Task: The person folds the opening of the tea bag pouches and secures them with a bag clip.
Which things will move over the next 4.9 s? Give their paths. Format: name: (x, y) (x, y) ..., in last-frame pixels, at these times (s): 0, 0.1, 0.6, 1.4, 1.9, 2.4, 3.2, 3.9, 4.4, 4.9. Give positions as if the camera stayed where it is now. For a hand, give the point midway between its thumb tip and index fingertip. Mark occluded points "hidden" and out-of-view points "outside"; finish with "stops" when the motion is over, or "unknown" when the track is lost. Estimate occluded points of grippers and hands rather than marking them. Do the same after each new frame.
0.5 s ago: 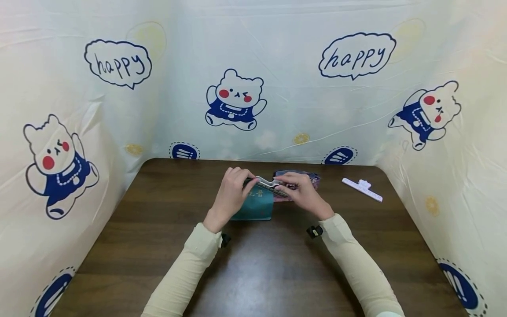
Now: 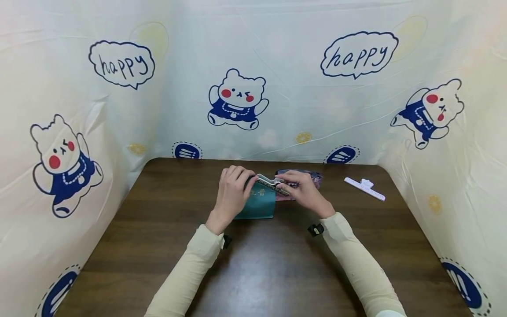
white zigzag bag clip: (273, 183) (272, 183) (271, 182) (268, 181) (267, 180) (264, 177) stops
right hand: (269, 182) (269, 182) (268, 180) (266, 180) (265, 179) (263, 177) (263, 176) (251, 179) stops

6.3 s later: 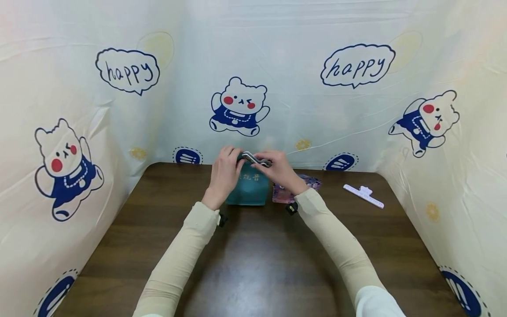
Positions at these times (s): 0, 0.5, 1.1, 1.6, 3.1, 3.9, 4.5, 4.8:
purple patterned tea pouch: (297, 189) (297, 189) (297, 189) (297, 189) (302, 189) (300, 189) (302, 196) (299, 201)
left hand: (238, 156) (234, 156) (231, 157) (232, 158) (285, 178) (285, 178) (288, 183) (286, 188)
right hand: (243, 162) (239, 162) (236, 163) (237, 163) (297, 177) (298, 178) (301, 183) (299, 188)

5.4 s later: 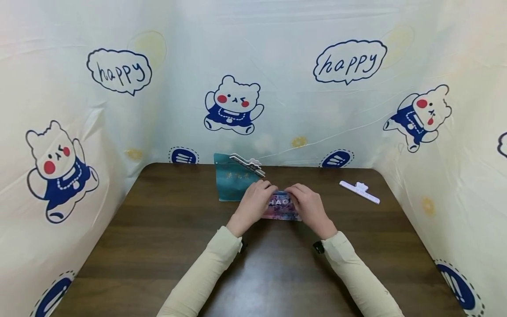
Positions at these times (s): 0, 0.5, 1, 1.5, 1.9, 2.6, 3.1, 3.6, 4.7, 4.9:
purple patterned tea pouch: (280, 205) (276, 209) (269, 208) (267, 211) stops
left hand: (267, 194) (264, 199) (257, 197) (271, 199) stops
right hand: (280, 194) (276, 198) (276, 199) (276, 200) (276, 203) stops

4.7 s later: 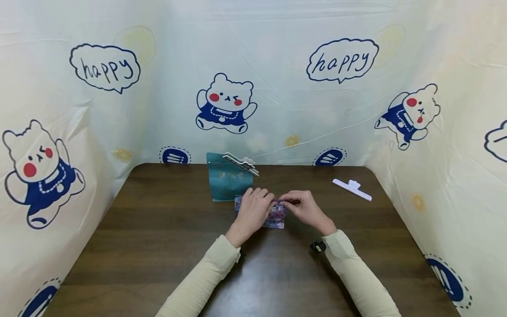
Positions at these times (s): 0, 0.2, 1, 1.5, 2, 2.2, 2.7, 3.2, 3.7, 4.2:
left hand: (268, 201) (268, 201) (269, 202) (268, 203) (267, 202) (268, 201) (268, 201) (262, 201) (254, 201) (254, 200)

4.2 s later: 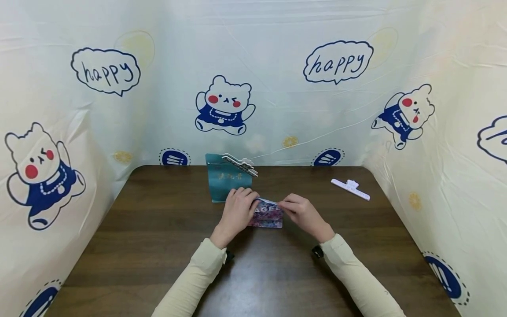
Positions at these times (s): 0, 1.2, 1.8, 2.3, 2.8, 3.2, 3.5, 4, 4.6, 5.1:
right hand: (272, 209) (264, 205) (264, 206) (265, 207) (261, 206) stops

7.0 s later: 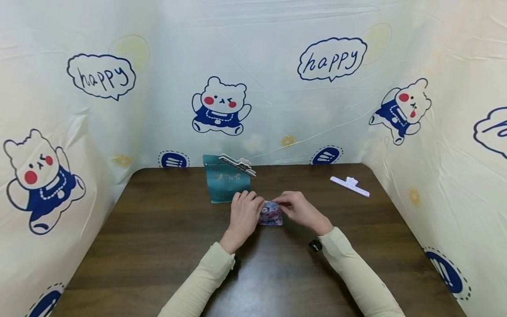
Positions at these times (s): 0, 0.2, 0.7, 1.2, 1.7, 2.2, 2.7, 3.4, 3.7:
right hand: (268, 206) (270, 207) (266, 207) (260, 204) (260, 204) (258, 204) (260, 204) (262, 204) (265, 206)

